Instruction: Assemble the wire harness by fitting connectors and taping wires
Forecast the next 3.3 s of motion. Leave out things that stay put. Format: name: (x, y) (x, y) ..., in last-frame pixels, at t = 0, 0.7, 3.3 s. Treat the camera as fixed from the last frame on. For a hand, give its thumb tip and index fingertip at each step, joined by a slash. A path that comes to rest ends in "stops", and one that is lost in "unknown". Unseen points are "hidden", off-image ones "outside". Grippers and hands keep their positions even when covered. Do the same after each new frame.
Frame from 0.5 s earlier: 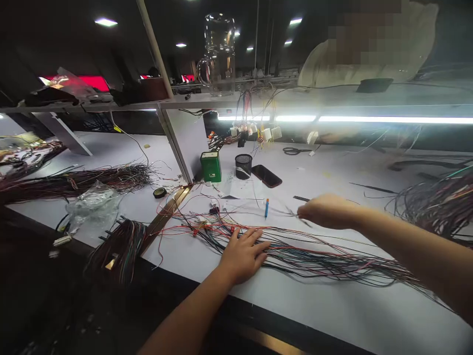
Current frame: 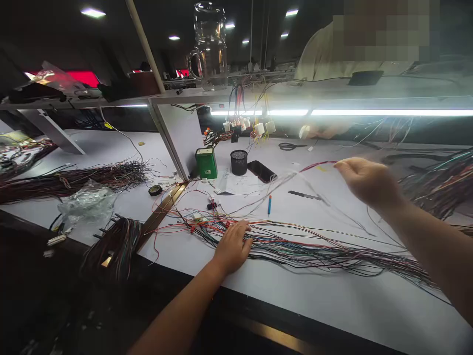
left hand: (252, 241)/(254, 232) (261, 242)/(275, 238) (231, 259)/(240, 264)
right hand: (332, 175)/(331, 177) (296, 218)/(287, 208) unknown

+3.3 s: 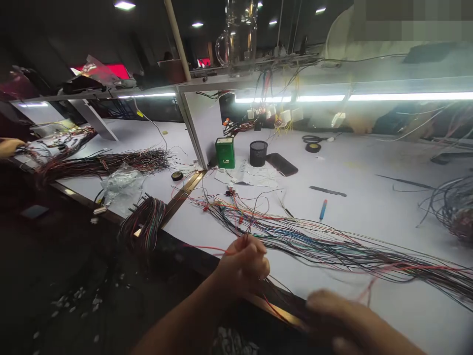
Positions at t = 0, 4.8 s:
red and black wire harness: (277, 294) (302, 323)
left hand: (249, 238)/(257, 245) outside

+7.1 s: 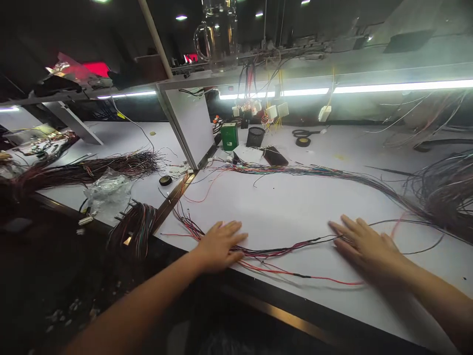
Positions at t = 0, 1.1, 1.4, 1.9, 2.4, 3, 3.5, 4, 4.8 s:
red and black wire harness: (277, 253) (283, 250) (287, 243) (286, 240) (276, 240) (269, 237) (287, 240) (283, 240) (281, 245)
left hand: (240, 247)/(245, 230) (267, 246)/(280, 242) (276, 263)/(282, 261) (269, 242)/(253, 244) (212, 219)/(206, 216) (181, 197)/(181, 188) (274, 217)/(271, 222) (270, 206)/(270, 197) (226, 183)/(231, 176)

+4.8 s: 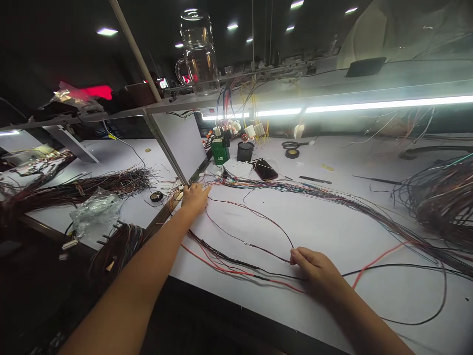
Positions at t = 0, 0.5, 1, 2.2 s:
red and black wire harness: (270, 266) (271, 264) (275, 270) (282, 266)
left hand: (214, 199)/(219, 192) (262, 248)/(262, 225) (247, 245)/(248, 245) (277, 249)/(270, 249)
right hand: (294, 253)/(296, 269) (294, 245)/(293, 258) (300, 245)/(297, 258) (293, 259)/(286, 261)

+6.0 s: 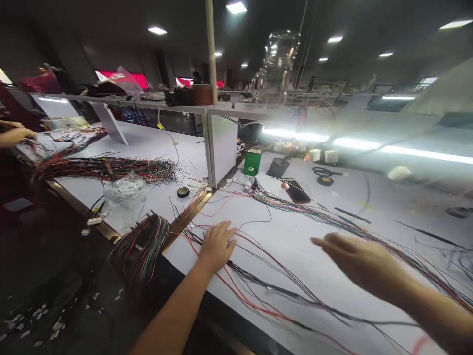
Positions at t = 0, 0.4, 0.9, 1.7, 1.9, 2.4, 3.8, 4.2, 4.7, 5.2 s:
red and black wire harness: (296, 296) (296, 296) (276, 287) (285, 294) (287, 294) (283, 289) (296, 296) (294, 293) (290, 291) (289, 291)
small white connector: hidden (330, 253) (330, 253) (330, 253) (330, 253) (330, 253) (301, 252) (298, 251) (291, 250) (291, 250)
small white connector: hidden (341, 261) (341, 261) (341, 261) (341, 261) (341, 261) (293, 257) (289, 259) (294, 261) (294, 262)
left hand: (233, 240)/(237, 230) (298, 298)/(302, 287) (261, 286)/(260, 282) (282, 290)/(284, 298) (282, 288)/(283, 296) (281, 283)/(276, 281) (290, 263)/(285, 260) (292, 262)/(281, 250) (289, 263)/(283, 255) (288, 262)/(281, 254)
right hand: (327, 255)/(317, 245) (307, 290)/(288, 265) (285, 289)/(278, 289) (289, 287)/(282, 289) (291, 287)/(284, 290) (289, 283)/(281, 284) (296, 253)/(290, 241) (297, 262)/(286, 252) (298, 270)/(288, 262) (297, 270)/(285, 262)

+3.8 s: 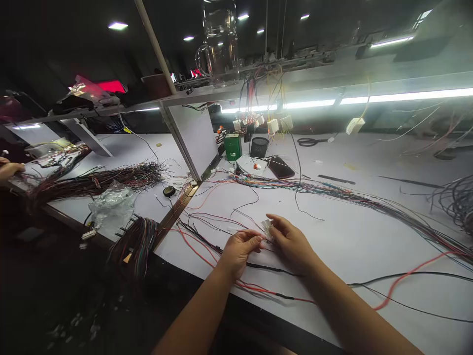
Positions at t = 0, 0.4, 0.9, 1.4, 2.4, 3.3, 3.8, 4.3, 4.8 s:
red and black wire harness: (270, 266) (267, 265) (265, 263) (265, 263) (263, 266) (266, 276) stops
small white connector: (267, 226) (256, 226) (238, 227) stops
small white connector: (269, 232) (263, 235) (267, 236) (267, 236) (260, 242) (268, 227) stops
left hand: (262, 238)/(260, 236) (264, 237)/(256, 227) (262, 239)/(259, 232) (261, 238)/(257, 232) (264, 242)/(263, 241) (251, 288)/(249, 288) (262, 288)/(261, 283) (228, 242)/(234, 242) (252, 284)/(253, 284)
right hand: (271, 228)/(266, 218) (270, 235)/(260, 229) (271, 243)/(263, 237) (270, 243)/(261, 238) (267, 245)/(263, 244) (281, 292)/(279, 297) (280, 291)/(272, 289) (280, 297)/(278, 304) (274, 290)/(274, 295)

